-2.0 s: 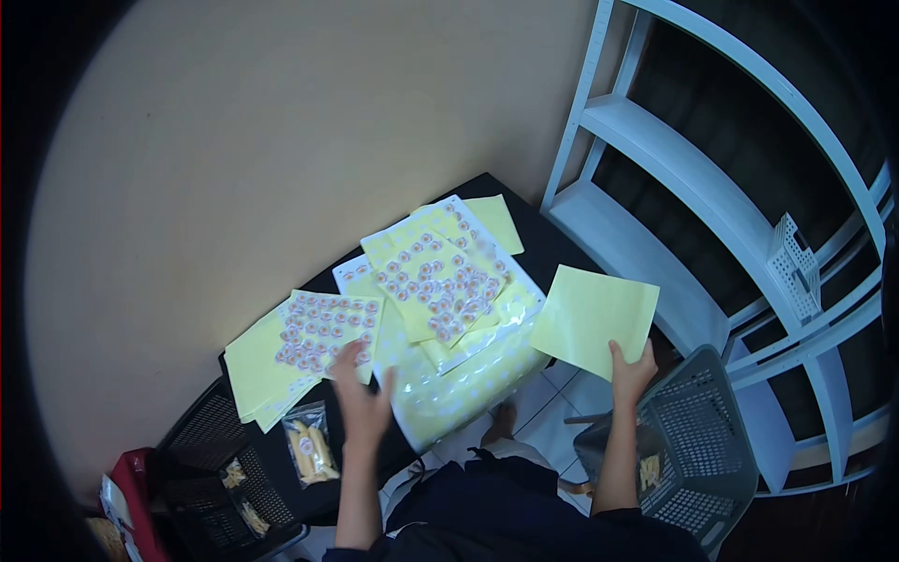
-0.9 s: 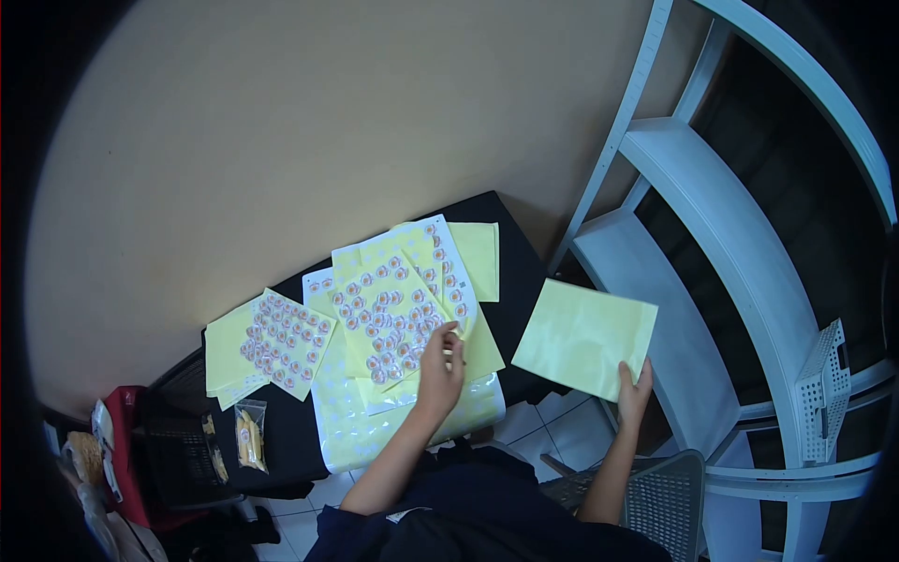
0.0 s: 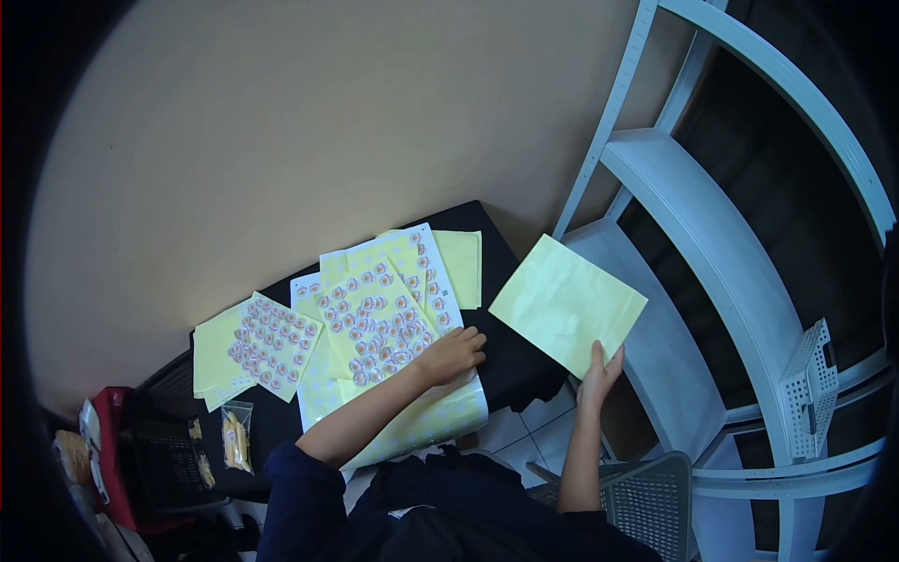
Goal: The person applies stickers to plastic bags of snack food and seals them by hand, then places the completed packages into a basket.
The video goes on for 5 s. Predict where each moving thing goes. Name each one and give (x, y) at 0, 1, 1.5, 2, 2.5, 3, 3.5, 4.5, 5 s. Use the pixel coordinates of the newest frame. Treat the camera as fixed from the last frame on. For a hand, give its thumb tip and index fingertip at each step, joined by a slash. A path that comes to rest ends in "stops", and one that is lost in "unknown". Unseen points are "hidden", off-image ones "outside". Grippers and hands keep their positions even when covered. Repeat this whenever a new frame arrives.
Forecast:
blank yellow backing sheet: (567, 303) (446, 265) (457, 265) (440, 270) stops
yellow sheet of round stickers: (275, 344) (275, 344) (275, 344) (275, 344) (253, 334) (223, 349) (179, 360) stops
stack of yellow label sheets: (222, 358) (222, 358) (222, 358) (222, 358) (232, 355) (211, 365) (210, 358) (210, 350) (210, 339)
left hand: (470, 365)/(477, 357) (430, 357)/(431, 348) (370, 372)/(361, 345) (195, 393)/(185, 386) (199, 383)/(188, 374) (177, 390)/(178, 382) (183, 390)/(187, 389) (186, 371)/(191, 365) (182, 354)/(187, 348)
right hand: (598, 341)/(607, 331) (460, 272)/(474, 253) (468, 264)/(477, 257) (254, 396)/(251, 365) (255, 366)/(263, 364) (257, 382)/(253, 381) (232, 385)/(223, 362) (225, 372)/(223, 368) (226, 390)/(223, 379)

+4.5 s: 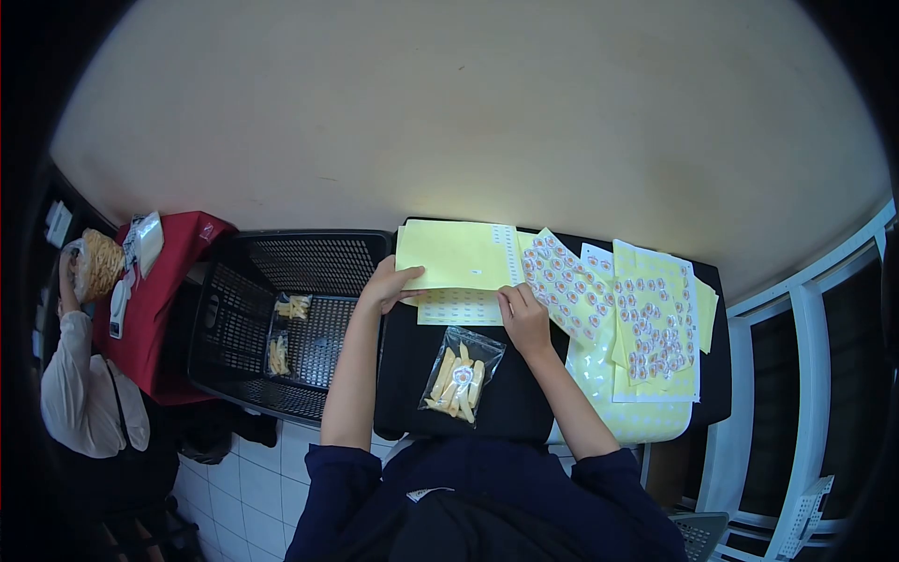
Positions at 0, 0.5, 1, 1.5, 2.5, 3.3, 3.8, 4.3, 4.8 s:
stack of yellow label sheets: (458, 257) (468, 246) (467, 248) (469, 246) (469, 249) (470, 252) (478, 244) stops
left hand: (423, 267)/(421, 261) (436, 245)/(435, 239) (434, 247)/(434, 241) (434, 236)/(432, 227) (433, 238)/(431, 230) (431, 243)/(422, 230) (414, 271)/(410, 267) (436, 324)/(444, 309) (436, 296)/(433, 294)
right hand: (499, 300)/(503, 295) (484, 319)/(485, 304) (498, 299)/(499, 296) (496, 321)/(498, 301) (496, 323)/(497, 305) (501, 338)/(493, 326) (533, 287)/(526, 275) (530, 291)/(526, 279) (525, 297)/(525, 283)

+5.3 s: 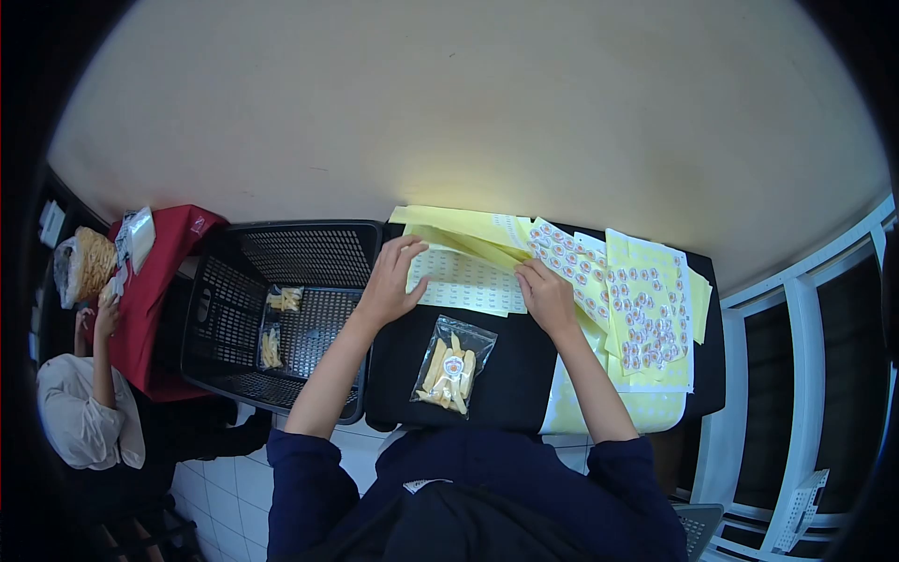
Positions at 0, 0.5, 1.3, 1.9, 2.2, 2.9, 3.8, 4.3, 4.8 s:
stack of yellow label sheets: (465, 232) (463, 233) (458, 246) (458, 248) (459, 245) (461, 238) (457, 252) stops
yellow sheet of small white labels: (464, 284) (452, 273) (292, 266) (315, 281) (333, 289) (322, 285) (460, 255) (465, 245) (443, 259)
left hand: (423, 273)/(422, 247) (408, 282)/(412, 276) (241, 324)/(237, 322) (269, 327)/(266, 325) (286, 323)/(284, 322) (277, 329)/(276, 328) (411, 295)/(413, 288) (396, 268)/(365, 255) (468, 297)/(464, 277)
right hand: (521, 276)/(522, 272) (504, 292)/(517, 273) (497, 315)/(512, 296) (496, 311)/(511, 297) (507, 292)/(512, 291) (514, 282)/(514, 279) (523, 323)/(528, 315) (521, 266)/(538, 239) (518, 288)/(535, 259)

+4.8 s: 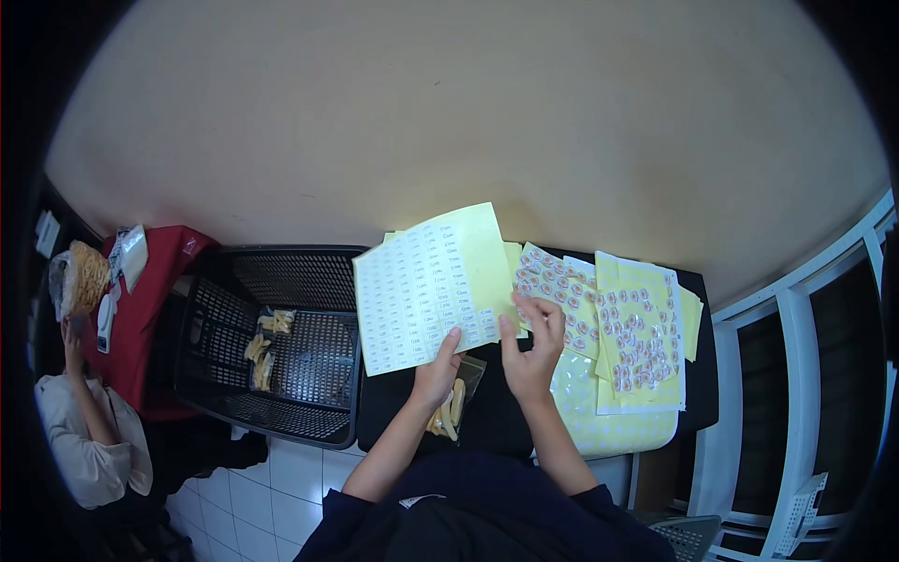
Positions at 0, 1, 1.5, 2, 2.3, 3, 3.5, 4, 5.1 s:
clear bag of snack sticks: (452, 402) (452, 402) (452, 402) (448, 392) (446, 395) (472, 393) stops
yellow sheet of small white labels: (431, 289) (419, 297) (419, 292) (455, 293) stops
small white label sticker: (486, 316) (487, 324) (521, 306) (511, 322) (506, 332) (493, 352) (462, 364) (459, 367) (445, 360)
left hand: (455, 329)/(452, 309) (470, 352)/(470, 327) (456, 339)/(456, 318) (451, 392)/(410, 357) (450, 405)/(417, 364) (479, 395)/(466, 364) (471, 384)/(470, 361) (468, 384)/(469, 366) (438, 358)/(452, 363)
right hand: (505, 321)/(521, 293) (491, 331)/(498, 320) (515, 319)/(526, 305) (508, 313)/(531, 285) (501, 327)/(528, 292) (494, 360)/(502, 344) (470, 368)/(474, 363) (467, 369)/(475, 368) (502, 383)/(511, 370)

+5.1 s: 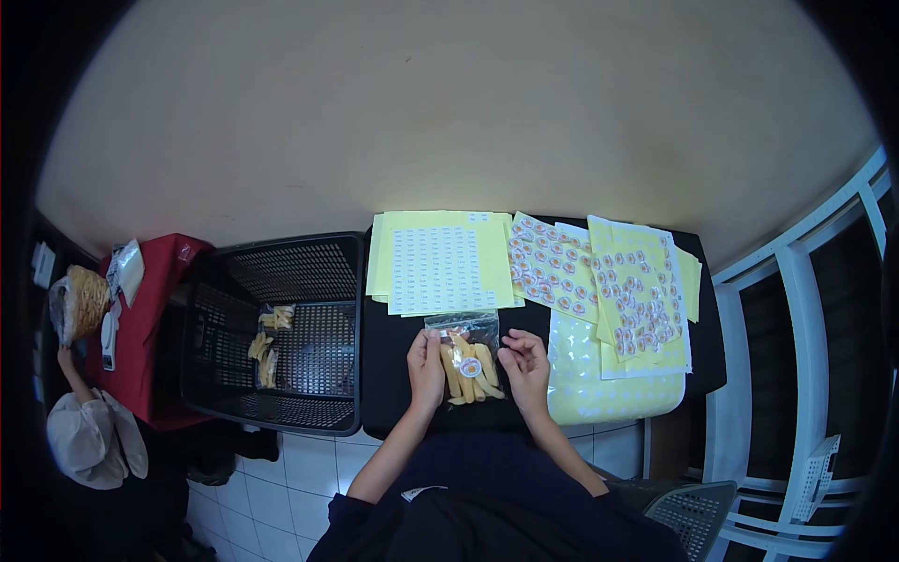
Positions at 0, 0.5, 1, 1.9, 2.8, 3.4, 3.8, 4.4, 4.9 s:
clear bag of snack sticks: (466, 360) (473, 363) (478, 370) (689, 477) hidden hidden hidden hidden hidden
clear bag of snack sticks: (260, 346) (260, 346) (260, 346) (260, 346) (260, 346) (260, 346) (262, 343) (279, 333) (304, 377)
left hand: (434, 332)/(448, 336) (467, 357)/(461, 333) (476, 372)/(471, 348) (567, 425)/(573, 418) (447, 477)/(455, 482) (241, 353)/(233, 350) (267, 358)/(251, 343) (280, 355)/(271, 337) (281, 410)/(323, 380)
right hand: (500, 353)/(509, 339) (486, 368)/(508, 343) (489, 386)/(513, 358) (689, 494)/(697, 492) (653, 457)/(647, 460) (374, 409)/(375, 393) (374, 413)/(395, 398) (367, 399)/(373, 393) (302, 333)/(299, 330)

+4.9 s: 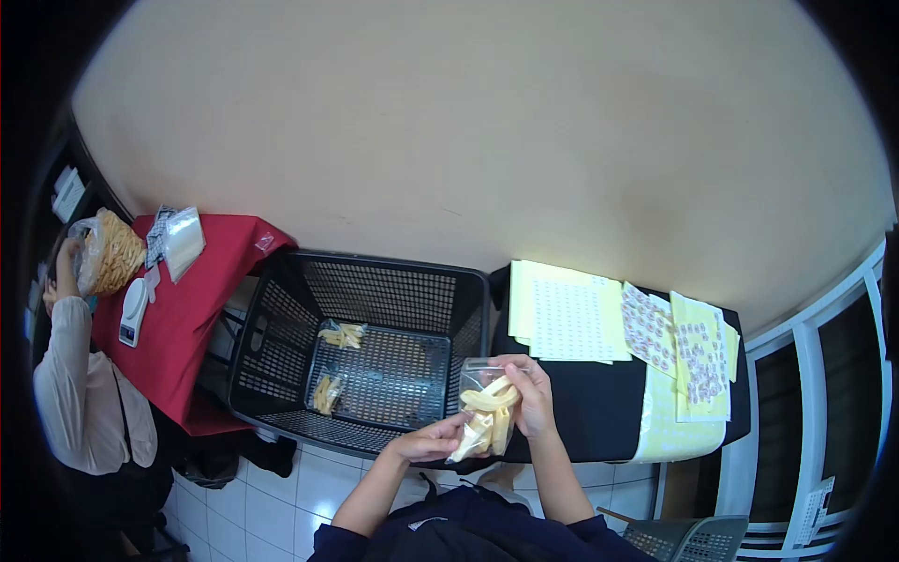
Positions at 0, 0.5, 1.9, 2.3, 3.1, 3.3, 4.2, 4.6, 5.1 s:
clear bag of snack sticks: (486, 410) (628, 425) (613, 409) (616, 400) (593, 415) (579, 413) (578, 413) (579, 414) (588, 408)
left hand: (456, 443)/(484, 414) (637, 402)/(630, 372) (615, 385)/(592, 354) (602, 367)/(585, 329) (591, 393)/(600, 402) (572, 378)/(592, 396) (574, 385)/(590, 396) (573, 386)/(590, 397) (580, 381)/(596, 391)
right hand: (509, 367)/(499, 363) (648, 399)/(646, 393) (640, 387)/(639, 384) (650, 385)/(649, 382) (693, 403)/(691, 394) (709, 372)/(707, 364) (684, 356)/(686, 354) (688, 353)/(686, 353) (686, 360)/(686, 361)

